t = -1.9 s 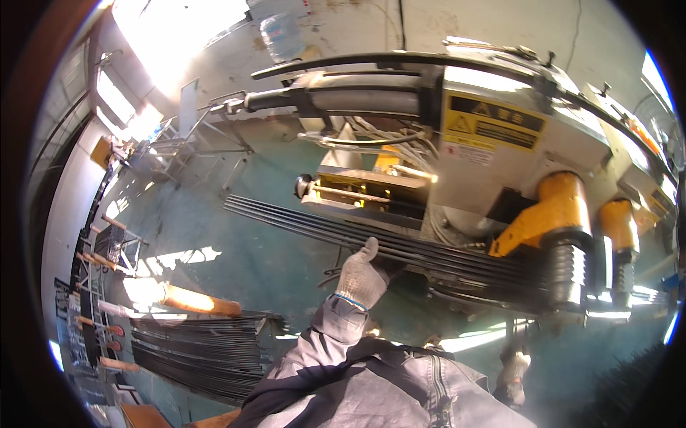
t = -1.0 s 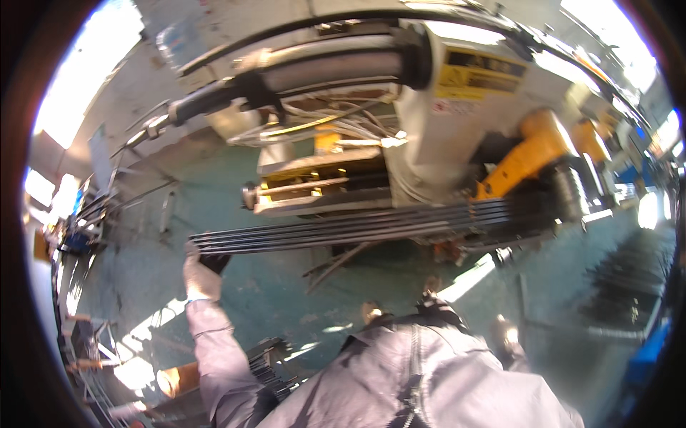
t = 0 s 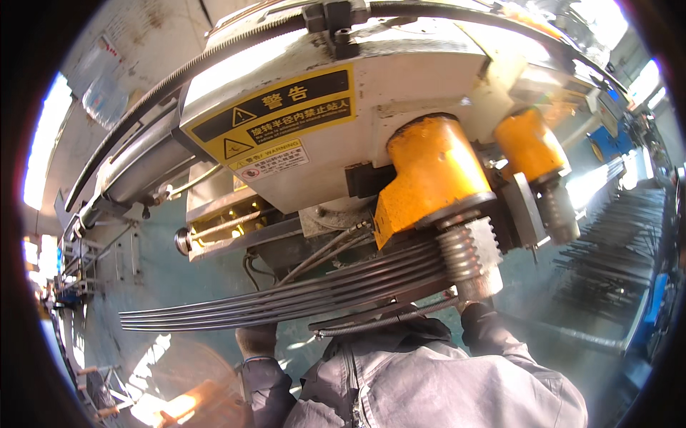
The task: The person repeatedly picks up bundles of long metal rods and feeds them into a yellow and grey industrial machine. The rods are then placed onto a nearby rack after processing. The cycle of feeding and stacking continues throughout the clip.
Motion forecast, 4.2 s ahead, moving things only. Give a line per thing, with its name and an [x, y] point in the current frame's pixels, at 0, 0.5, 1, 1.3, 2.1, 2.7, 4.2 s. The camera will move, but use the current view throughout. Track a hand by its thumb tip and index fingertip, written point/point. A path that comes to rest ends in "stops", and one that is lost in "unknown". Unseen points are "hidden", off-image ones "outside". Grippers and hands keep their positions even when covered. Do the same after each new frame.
bundle of long dark metal rods: [386, 278] [401, 231] [491, 241] [494, 243] [521, 269] [514, 264] [513, 262]
left hand: [271, 312]/[265, 303] [271, 318]/[266, 311] [187, 302]/[203, 285] [129, 307]/[137, 273] outside [473, 7]/outside [606, 53]/[554, 22]
right hand: [454, 283]/[452, 287] [501, 273]/[492, 267] [530, 221]/[506, 219] [520, 208]/[500, 211] [519, 202]/[511, 193] [510, 198]/[499, 190] [490, 214]/[490, 195]

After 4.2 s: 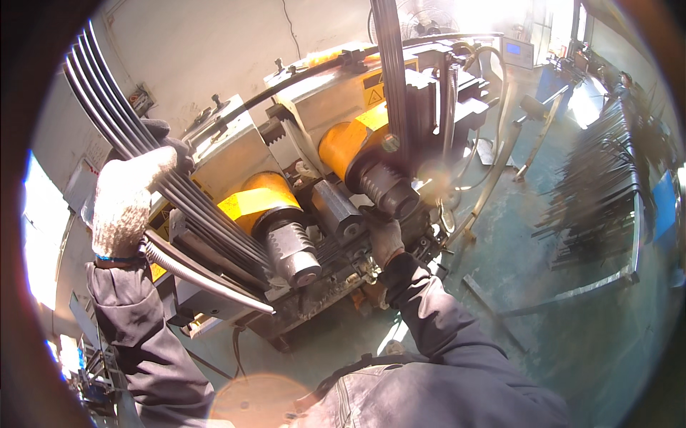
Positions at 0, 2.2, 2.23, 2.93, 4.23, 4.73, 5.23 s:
bundle of long dark metal rods: [345, 248] [642, 293] [642, 285] hidden hidden hidden hidden
left hand: [157, 159]/[167, 150] [448, 382]/[456, 374] [454, 381]/[463, 374] outside unknown
right hand: [363, 223]/[356, 209] [644, 271]/[645, 271] [643, 265]/[644, 265] [561, 300]/[562, 292] outside outside outside

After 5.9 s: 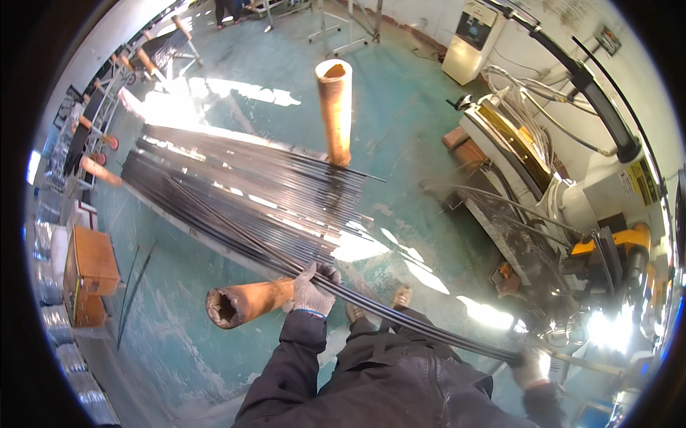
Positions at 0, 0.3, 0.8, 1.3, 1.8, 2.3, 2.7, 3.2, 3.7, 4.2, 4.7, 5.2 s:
bundle of long dark metal rods: [338, 291] [394, 289] [576, 265] [606, 268] [602, 260] [612, 281] [590, 279] [600, 257] [571, 208] [567, 195] [560, 253] [553, 272]
left hand: [308, 262]/[316, 265] [369, 252]/[374, 253] [586, 205]/[584, 204] [550, 135]/[549, 141] [573, 170]/[572, 177] [574, 174]/[573, 181] [565, 161]/[568, 165] [589, 194]/[588, 198] [505, 89]/[510, 95] [486, 69]/[482, 70] [465, 72]/[470, 83] [521, 208]/[520, 211]
right hand: [516, 362]/[522, 360] [528, 355]/[530, 353] [581, 324]/[580, 319] [617, 317]/[616, 313] [609, 291]/[612, 294] [618, 298]/[609, 294] [624, 336]/[621, 332] unknown

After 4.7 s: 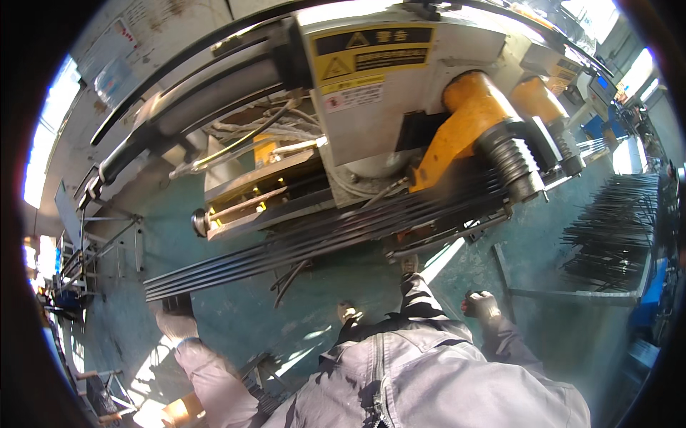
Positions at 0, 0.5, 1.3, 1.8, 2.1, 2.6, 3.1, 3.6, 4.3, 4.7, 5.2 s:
bundle of long dark metal rods: [407, 214] [424, 229] [506, 173] [502, 171] [511, 180] [545, 186] [526, 183] [522, 175] [529, 175] [524, 175] [530, 178]
left hand: [155, 302]/[167, 286] [317, 283]/[322, 276] [284, 269]/[300, 266] [238, 252]/[253, 224] [193, 208]/[211, 186] outside outside outside outside/[513, 1] outside outside
right hand: [471, 293]/[469, 296] [488, 256]/[487, 267] [542, 189]/[528, 186] [533, 159]/[519, 160] [530, 157]/[514, 157] [532, 149]/[522, 143] [510, 151]/[508, 139] [513, 138]/[511, 130] [522, 140]/[517, 132] [514, 141]/[511, 133] [502, 155]/[499, 149]

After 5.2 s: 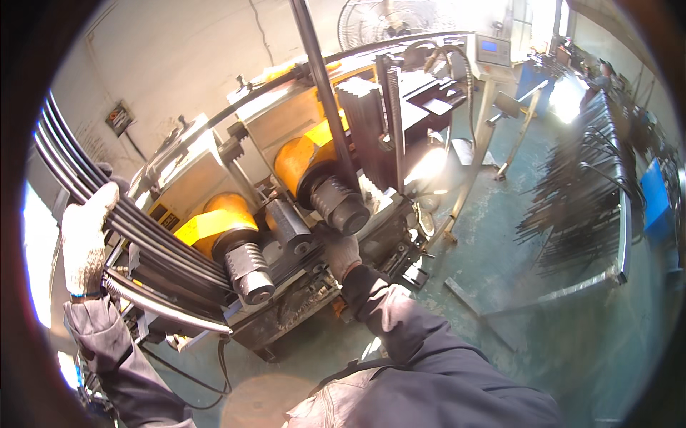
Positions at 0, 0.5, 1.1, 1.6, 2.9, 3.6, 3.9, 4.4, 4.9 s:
bundle of long dark metal rods: [298, 262] [304, 261] [306, 260] [474, 330] hidden hidden hidden hidden hidden
left hand: [107, 184]/[113, 180] [105, 193]/[102, 179] [104, 193]/[104, 180] [174, 406]/[170, 386] outside unknown
right hand: [315, 233]/[313, 227] [316, 233]/[318, 224] [313, 232]/[313, 224] [472, 307]/[472, 301] [487, 382]/[487, 371] outside outside outside outside

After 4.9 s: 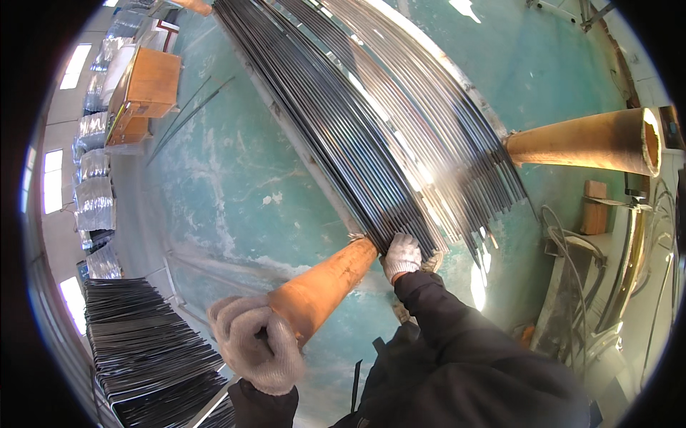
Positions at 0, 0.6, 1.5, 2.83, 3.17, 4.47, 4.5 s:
bundle of long dark metal rods: hidden [332, 135] [339, 148] outside outside outside outside
left hand: [269, 322]/[273, 318] [276, 310]/[278, 314] [322, 343]/[325, 351] outside unknown
right hand: [390, 249]/[396, 243] [401, 244]/[414, 241] [414, 264]/[420, 258] outside outside outside outside

